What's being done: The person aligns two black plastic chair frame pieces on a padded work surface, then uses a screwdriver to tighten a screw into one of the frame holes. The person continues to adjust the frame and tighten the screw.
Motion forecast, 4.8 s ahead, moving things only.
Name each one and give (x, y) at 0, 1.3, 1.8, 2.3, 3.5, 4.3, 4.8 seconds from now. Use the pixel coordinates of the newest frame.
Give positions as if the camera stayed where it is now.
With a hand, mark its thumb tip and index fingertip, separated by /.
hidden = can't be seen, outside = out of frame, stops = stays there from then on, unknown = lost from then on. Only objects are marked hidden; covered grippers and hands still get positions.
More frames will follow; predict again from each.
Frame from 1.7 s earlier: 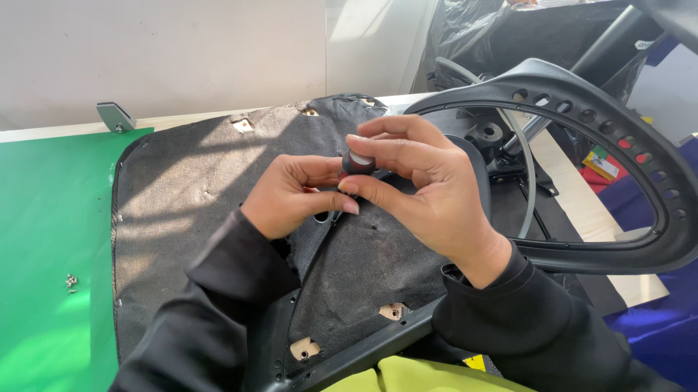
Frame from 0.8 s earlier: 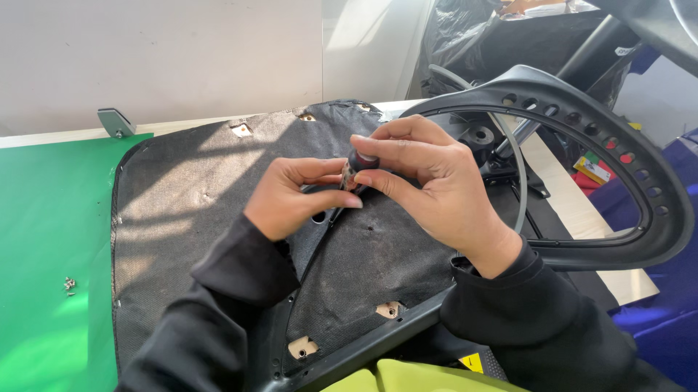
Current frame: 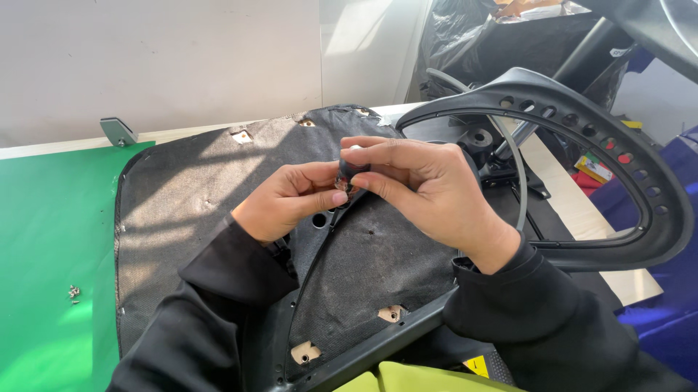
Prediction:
left hand: (341, 197)/(361, 177) (349, 211)/(351, 190) (345, 210)/(354, 192) (343, 204)/(357, 177) (337, 203)/(348, 173) (336, 204)/(351, 182) (334, 203)/(339, 178)
right hand: (365, 180)/(352, 154) (344, 187)/(338, 155) (350, 179)/(352, 154) (356, 181)/(344, 154) (365, 179)/(352, 144) (357, 183)/(350, 153) (356, 174)/(356, 144)

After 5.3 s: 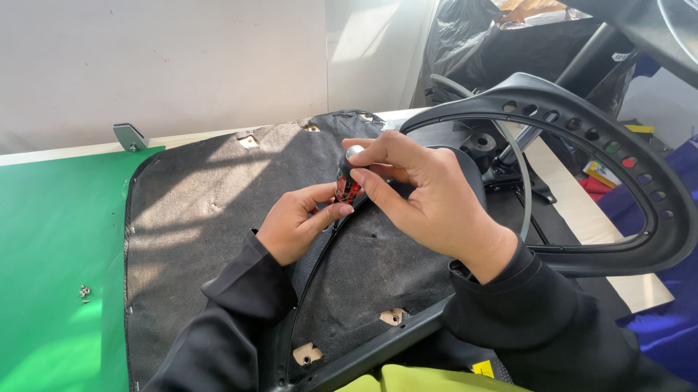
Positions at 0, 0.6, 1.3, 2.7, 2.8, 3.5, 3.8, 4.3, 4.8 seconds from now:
left hand: (347, 210)/(356, 193) (345, 214)/(354, 190) (345, 205)/(362, 190) (346, 222)/(351, 199) (351, 222)/(351, 198) (355, 221)/(335, 200) (359, 218)/(335, 201) (350, 221)/(355, 180) (353, 222)/(353, 193)
right hand: (360, 178)/(360, 167) (365, 172)/(356, 156) (371, 181)/(359, 144) (364, 193)/(352, 154) (358, 196)/(353, 158) (356, 192)/(349, 169) (348, 193)/(348, 170) (365, 172)/(362, 137) (358, 185)/(358, 161)

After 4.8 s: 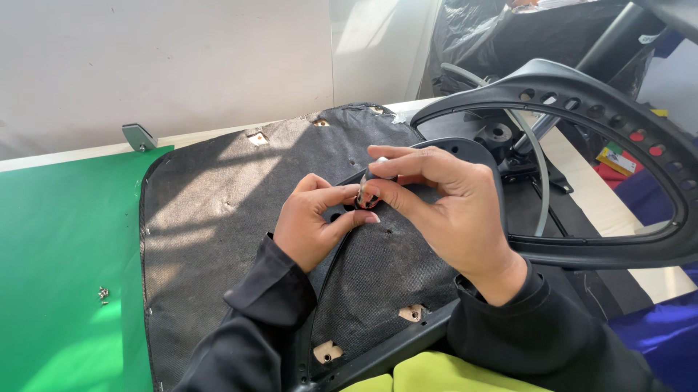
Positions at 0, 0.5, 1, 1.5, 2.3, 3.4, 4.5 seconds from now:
screwdriver with black and red handle: (371, 187) (376, 178) (364, 178) (363, 174) (355, 177) (364, 195) (362, 235)
black plastic chair armrest frame with holes: (349, 210) (353, 206) (347, 204) (346, 204) (349, 196) (352, 185) (361, 187)
left hand: (372, 223)/(370, 193) (368, 215)/(369, 191) (359, 213)/(366, 186) (366, 215)/(363, 183) (355, 207)/(364, 165) (375, 229)/(370, 197) (311, 207)/(331, 193)
right hand: (380, 187)/(380, 163) (373, 190)/(378, 151) (369, 186)/(367, 152) (377, 176)/(370, 142) (371, 184)/(361, 147) (369, 208)/(374, 183) (366, 264)/(361, 246)

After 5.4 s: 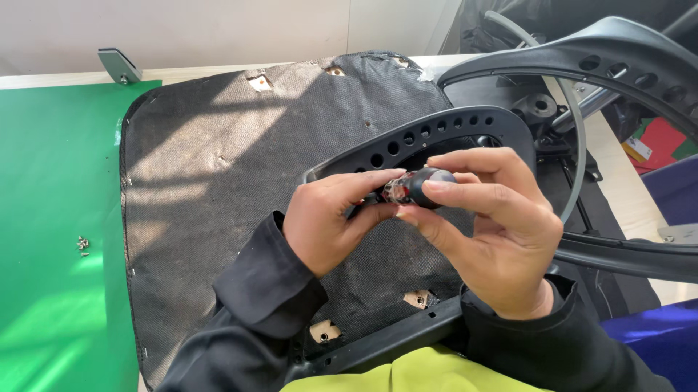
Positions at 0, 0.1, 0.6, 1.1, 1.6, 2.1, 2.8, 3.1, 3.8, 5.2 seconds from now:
screwdriver with black and red handle: (410, 188) (403, 184) (408, 217) (403, 219) (414, 196) (428, 175) (400, 171) (393, 175) (416, 159) (450, 151)
black plastic chair armrest frame with holes: (382, 161) (380, 161) (379, 157) (393, 152) (411, 148) (400, 160) (378, 159) (373, 160) (382, 155) (399, 153)
left hand: (395, 211)/(400, 169) (394, 209)/(393, 167) (391, 229)/(409, 181) (394, 233)/(393, 189) (389, 212)/(394, 173) (386, 202)/(392, 172) (383, 195)/(392, 160) (390, 204)/(383, 180) (387, 198)/(397, 163) (415, 205)/(409, 152)
right hand: (407, 216)/(425, 182) (407, 206)/(413, 176) (398, 256)/(415, 219) (409, 252)/(406, 222) (420, 220)/(417, 197) (434, 196)/(439, 162) (403, 194)/(410, 142) (398, 193)/(406, 147) (419, 177)/(421, 134) (456, 165)/(463, 130)

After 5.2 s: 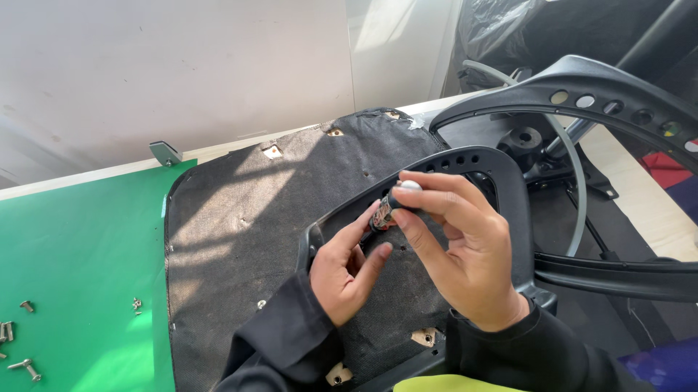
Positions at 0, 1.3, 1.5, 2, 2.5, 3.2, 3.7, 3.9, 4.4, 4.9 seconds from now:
screwdriver with black and red handle: (390, 207) (376, 224) (380, 228) (377, 227) (374, 224) (372, 230) (396, 236) (395, 233) (382, 225) (379, 230)
left hand: (388, 250)/(379, 202) (372, 244)/(371, 217) (369, 254)/(372, 229) (367, 247)/(368, 217) (368, 246)/(377, 218) (366, 258)/(377, 230) (378, 258)/(380, 225) (374, 256)/(377, 218) (374, 250)/(373, 222) (372, 254)/(371, 222)
right hand: (399, 218)/(397, 188) (374, 246)/(372, 217) (376, 248)/(378, 218) (367, 259)/(374, 220) (383, 237)/(373, 202) (380, 250)/(370, 227) (388, 245)/(404, 208) (393, 245)/(407, 219) (392, 234)/(390, 206) (377, 251)/(382, 223)

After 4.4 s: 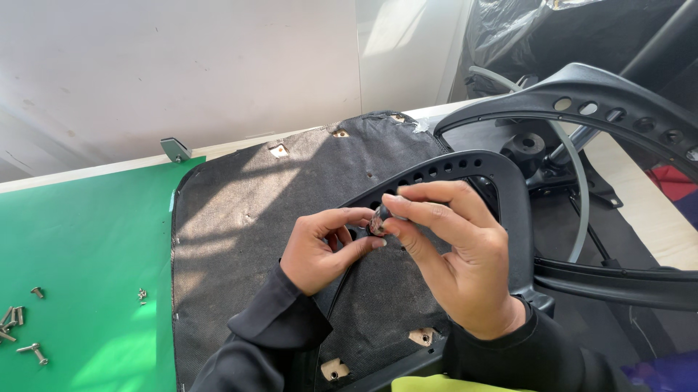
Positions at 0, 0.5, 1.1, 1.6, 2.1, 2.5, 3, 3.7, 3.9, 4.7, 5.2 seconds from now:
right hand: (393, 227)/(392, 199) (377, 242)/(383, 215) (379, 236)/(391, 218) (386, 243)/(390, 216) (391, 228)/(388, 198) (387, 233)/(386, 204) (382, 240)/(376, 215) (382, 243)/(377, 219) (393, 229)/(385, 192) (389, 239)/(391, 218) (379, 253)/(385, 216)

